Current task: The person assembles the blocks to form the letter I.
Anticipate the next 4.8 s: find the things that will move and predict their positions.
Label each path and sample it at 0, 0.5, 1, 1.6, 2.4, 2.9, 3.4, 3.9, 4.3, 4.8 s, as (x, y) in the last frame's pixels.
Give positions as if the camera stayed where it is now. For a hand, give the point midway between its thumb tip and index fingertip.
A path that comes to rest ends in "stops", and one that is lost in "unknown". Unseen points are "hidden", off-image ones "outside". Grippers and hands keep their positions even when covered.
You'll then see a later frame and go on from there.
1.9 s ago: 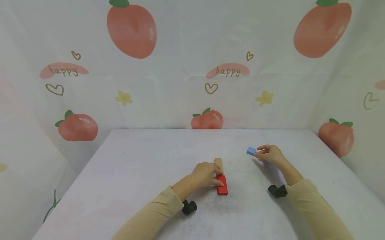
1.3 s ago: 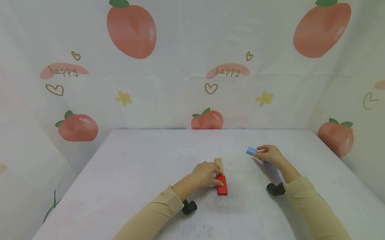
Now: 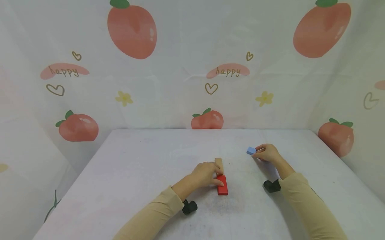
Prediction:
light blue cube block: (251, 151) (251, 152) (248, 152) (244, 152) (239, 153) (236, 153) (233, 153) (231, 153) (230, 152) (228, 153)
right hand: (254, 154) (254, 154) (251, 154) (247, 154) (242, 155) (238, 155) (235, 154) (233, 154) (232, 154) (230, 155)

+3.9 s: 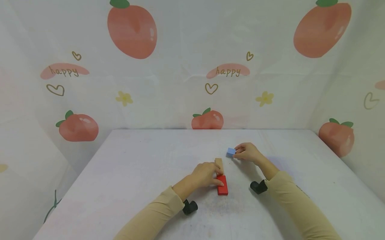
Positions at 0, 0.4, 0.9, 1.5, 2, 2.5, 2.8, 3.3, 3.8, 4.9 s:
light blue cube block: (231, 153) (230, 152) (228, 153) (225, 153) (223, 153) (221, 154) (220, 154) stops
right hand: (233, 154) (232, 154) (230, 155) (226, 155) (225, 155) (223, 156) (223, 155) (221, 155) stops

